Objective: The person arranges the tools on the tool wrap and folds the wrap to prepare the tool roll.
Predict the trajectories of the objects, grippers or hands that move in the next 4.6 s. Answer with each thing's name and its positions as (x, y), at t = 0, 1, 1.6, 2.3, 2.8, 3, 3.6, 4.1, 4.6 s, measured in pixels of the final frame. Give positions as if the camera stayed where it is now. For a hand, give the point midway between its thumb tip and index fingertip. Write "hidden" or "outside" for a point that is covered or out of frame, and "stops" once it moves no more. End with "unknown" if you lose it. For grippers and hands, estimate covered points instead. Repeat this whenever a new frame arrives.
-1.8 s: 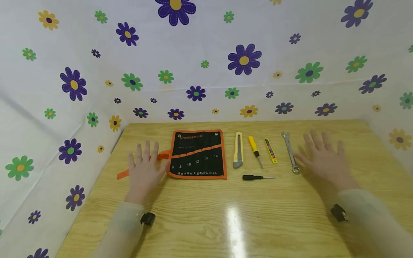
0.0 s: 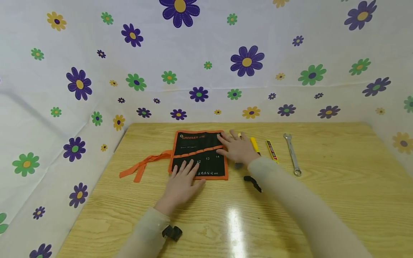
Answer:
left hand: (203, 170) (203, 171) (198, 168) (194, 164) unknown

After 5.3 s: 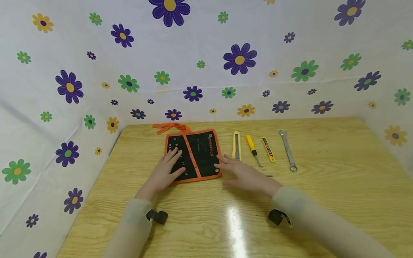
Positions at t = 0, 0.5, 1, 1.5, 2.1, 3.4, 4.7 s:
pale yellow and gray utility knife: (237, 148) (237, 148) (233, 148) (228, 146) (230, 147) (241, 144) (220, 161)
left hand: (185, 158) (180, 163) (179, 165) unknown
right hand: (219, 173) (232, 155) (233, 151) (233, 153) (236, 152) (250, 142) (232, 155)

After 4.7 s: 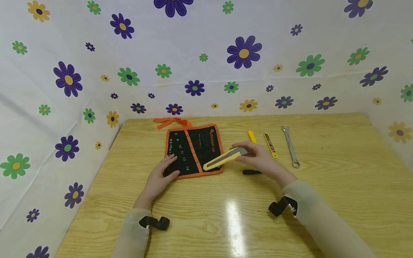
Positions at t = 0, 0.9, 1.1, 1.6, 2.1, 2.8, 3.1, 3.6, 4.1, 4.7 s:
pale yellow and gray utility knife: (225, 158) (221, 161) (219, 163) (215, 164) (212, 164) (208, 166) stops
right hand: (235, 151) (231, 156) (228, 160) (223, 161) (220, 162) (213, 165) (210, 165) (206, 167) (205, 166) (224, 157)

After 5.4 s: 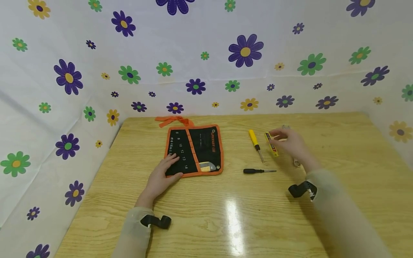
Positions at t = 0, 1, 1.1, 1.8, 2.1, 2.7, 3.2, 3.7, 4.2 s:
silver combination wrench: (291, 146) (291, 146) (291, 146) (292, 146) (292, 146) (292, 147) (291, 148) (286, 145) (260, 147)
right hand: (268, 137) (283, 127) (283, 127) (282, 129) (282, 129) (285, 125) (285, 124) (280, 121) (270, 123)

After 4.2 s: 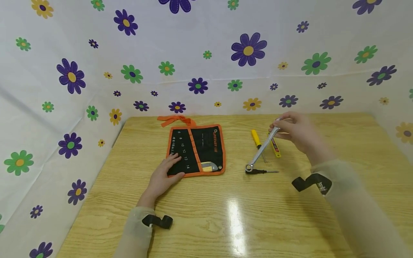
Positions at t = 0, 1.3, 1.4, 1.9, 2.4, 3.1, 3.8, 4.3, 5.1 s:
silver combination wrench: (263, 147) (226, 150) (225, 151) (225, 150) (221, 147) (215, 152) (212, 154) (210, 156) (207, 158)
right hand: (273, 122) (244, 138) (243, 139) (242, 140) (237, 137) (235, 146) (226, 151) (222, 154) (215, 157)

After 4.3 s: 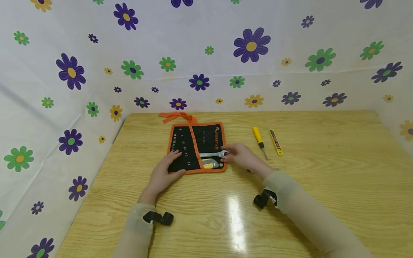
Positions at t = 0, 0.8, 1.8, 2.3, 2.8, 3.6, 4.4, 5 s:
yellow-handled screwdriver: (260, 141) (260, 141) (260, 141) (260, 141) (260, 141) (262, 140) (260, 138) (245, 135)
right hand: (224, 152) (216, 155) (215, 154) (226, 152) (248, 150) (264, 152) (266, 146) (257, 140)

